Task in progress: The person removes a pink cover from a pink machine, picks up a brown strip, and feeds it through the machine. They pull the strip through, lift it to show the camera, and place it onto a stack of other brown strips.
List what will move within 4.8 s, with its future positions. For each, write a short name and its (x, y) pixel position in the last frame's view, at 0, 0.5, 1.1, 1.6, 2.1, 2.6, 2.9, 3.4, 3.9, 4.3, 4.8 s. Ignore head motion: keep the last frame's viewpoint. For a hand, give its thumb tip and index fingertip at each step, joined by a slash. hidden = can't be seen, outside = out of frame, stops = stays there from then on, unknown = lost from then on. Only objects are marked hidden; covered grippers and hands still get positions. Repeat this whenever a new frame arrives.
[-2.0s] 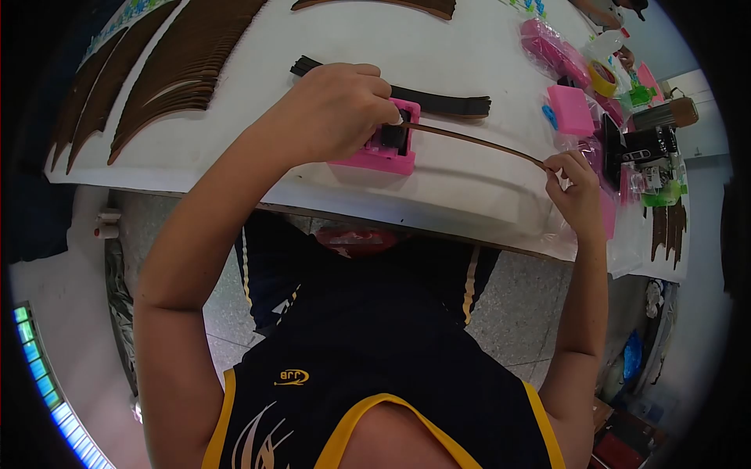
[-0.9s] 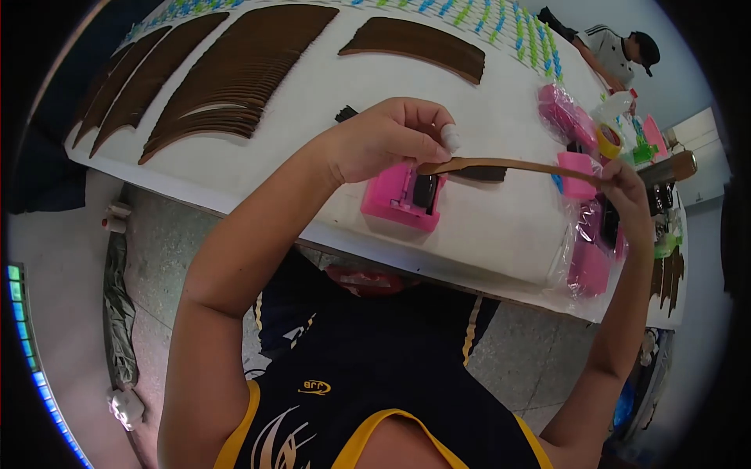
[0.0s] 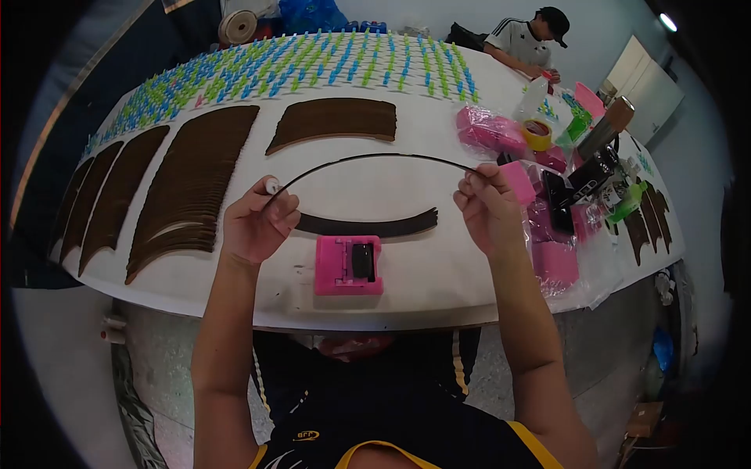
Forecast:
brown leather strip: (378, 155) (337, 145) (329, 148) (327, 148) (328, 141) (331, 139) (327, 138) (326, 139) hidden hidden hidden
left hand: (265, 198)/(270, 191) (268, 170)/(274, 159) (321, 167)/(324, 165) (323, 178)/(314, 165) (325, 168)/(314, 155) (326, 167)/(314, 153) (312, 172)/(295, 162) (311, 174)/(291, 160) (305, 188)/(294, 178) (332, 215)/(328, 211) (339, 238)/(336, 236)
right hand: (476, 184)/(481, 168) (408, 163)/(410, 157) (387, 150)/(389, 149) (390, 169)/(397, 152) (364, 174)/(382, 150) (364, 170)/(384, 145) (364, 172)/(384, 146) (397, 197)/(399, 181) (425, 233)/(424, 228) (421, 229)/(420, 227) (387, 236)/(391, 230)

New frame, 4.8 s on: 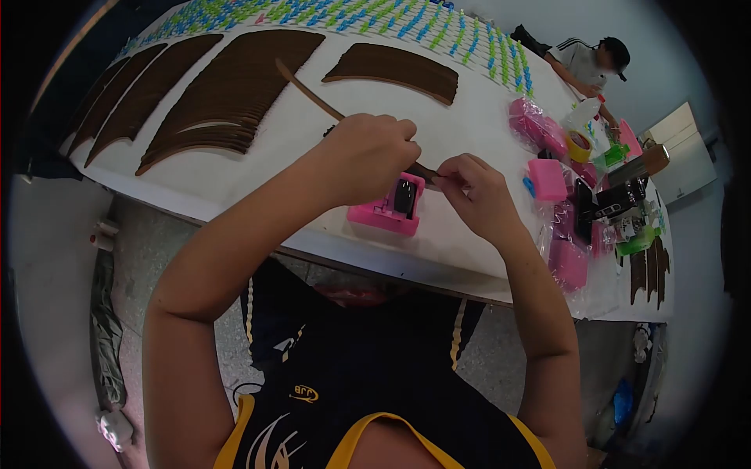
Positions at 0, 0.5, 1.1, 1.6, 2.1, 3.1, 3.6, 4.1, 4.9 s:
brown leather strip: (338, 116) (366, 97) (350, 100) (322, 160) (321, 163) (458, 211) (476, 208) (523, 160) (449, 139)
left hand: (399, 162)/(396, 160) (397, 169)/(390, 172) (382, 167)/(382, 172) (379, 194)/(389, 190) (384, 196)/(393, 192) (385, 194)/(400, 193) (393, 194)/(407, 194) (431, 197)/(439, 186) (360, 130)/(368, 121)
right hand: (442, 177)/(447, 172) (412, 189)/(413, 181) (411, 191)/(411, 181) (432, 201)/(425, 195) (438, 203)/(428, 196) (528, 241)/(526, 235) (544, 233)/(543, 226) (606, 160)/(604, 147) (555, 189)/(544, 187)

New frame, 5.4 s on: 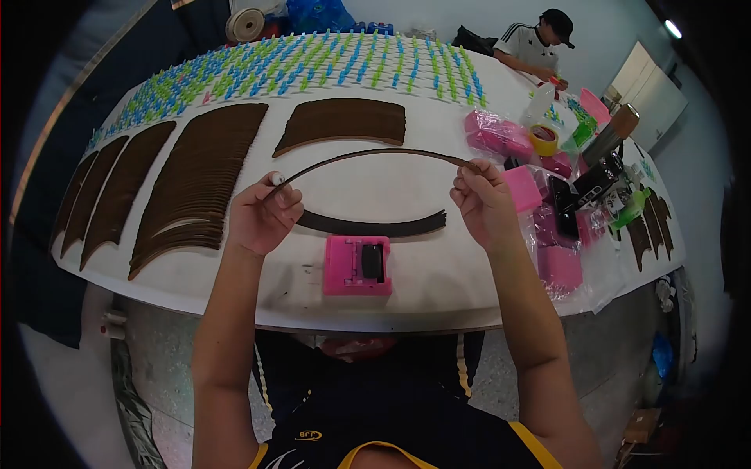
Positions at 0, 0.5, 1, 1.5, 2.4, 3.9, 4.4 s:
brown leather strip: (375, 151) (341, 143) (336, 151) (338, 150) (339, 144) (335, 142) hidden
left hand: (271, 187)/(275, 182) (304, 162)/(306, 154) (333, 180)/(338, 172) (330, 179)/(323, 163) (330, 171)/(321, 157) (332, 176)/(319, 158) (317, 183)/(297, 166)
right hand: (469, 175)/(470, 164) (413, 148)/(415, 146) (399, 161)/(405, 154) (381, 186)/(395, 166) (375, 178)/(392, 151) (393, 188)/(400, 167) (428, 236)/(428, 222)

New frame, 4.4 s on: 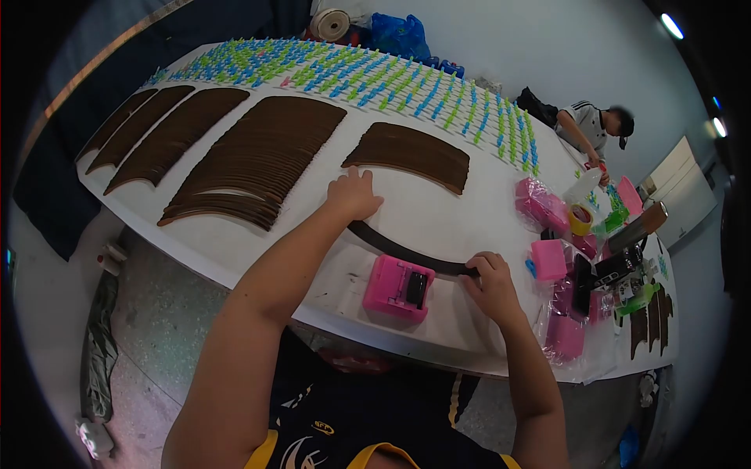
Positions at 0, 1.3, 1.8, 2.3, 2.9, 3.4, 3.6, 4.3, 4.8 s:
brown leather strip: hidden hidden hidden (421, 258) (366, 202) (385, 193) (385, 193) (372, 196) (340, 246)
left hand: (379, 202)/(363, 179) (391, 315)/(396, 254) (380, 319)/(388, 252) (418, 273)/(422, 248) (407, 263)/(409, 262) (399, 262)/(397, 267) (398, 261)/(396, 267) (389, 260)/(393, 265) (388, 280)/(400, 280)
right hand: (467, 279)/(471, 267) (471, 281)/(474, 276) (472, 280)/(475, 277) (469, 264)/(473, 262) (435, 282)/(437, 274) (417, 282)/(420, 275) (415, 281)/(418, 274) (416, 284)/(415, 274) (437, 292)/(428, 286)

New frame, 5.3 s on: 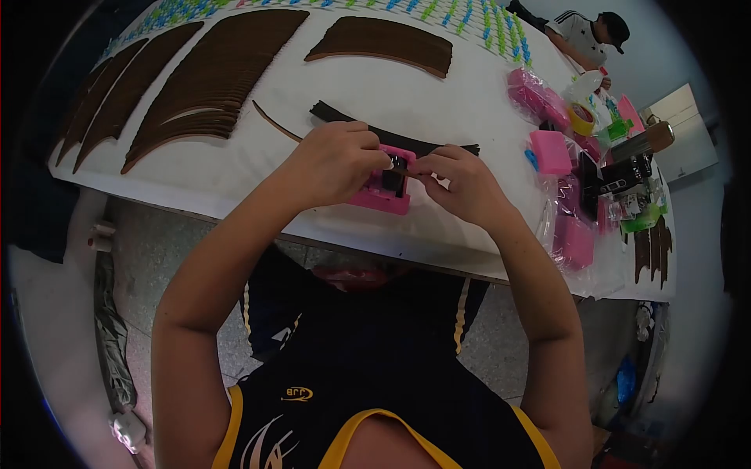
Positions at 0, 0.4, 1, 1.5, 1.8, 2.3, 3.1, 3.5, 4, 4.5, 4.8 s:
brown leather strip: (300, 141) (403, 172) (449, 183) (454, 182) (459, 183) (472, 178) (497, 134) (458, 137) (457, 82) (404, 49) (381, 60)
left hand: (364, 169)/(380, 164) (367, 170)/(384, 166) (373, 171)/(388, 169) (370, 169)/(386, 169) (371, 168)/(386, 168) (380, 170)/(395, 169) (415, 150)/(423, 141) (364, 124)/(375, 114) (301, 100)/(312, 89) (317, 63)/(320, 56) (352, 73)/(354, 67)
right hand: (428, 177)/(416, 172) (466, 189)/(457, 183) (530, 211)/(527, 205) (533, 208)/(529, 203) (533, 207)/(530, 201) (550, 202)/(547, 193) (593, 134)/(593, 127) (568, 169)/(563, 164) (547, 161)/(548, 135) (493, 97)/(493, 90) (452, 80)/(452, 78)

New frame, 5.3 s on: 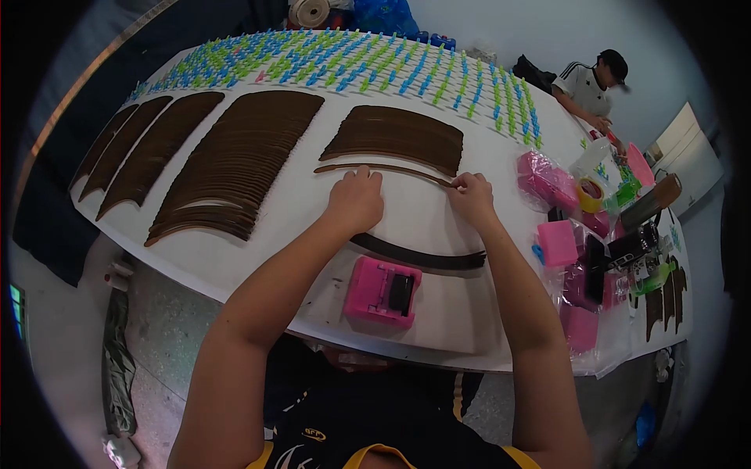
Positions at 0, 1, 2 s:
left hand: (376, 198)/(373, 186) (385, 187)/(373, 170) (372, 192)/(348, 172)
right hand: (449, 191)/(456, 186) (425, 207)/(444, 182) (460, 246)/(466, 227)

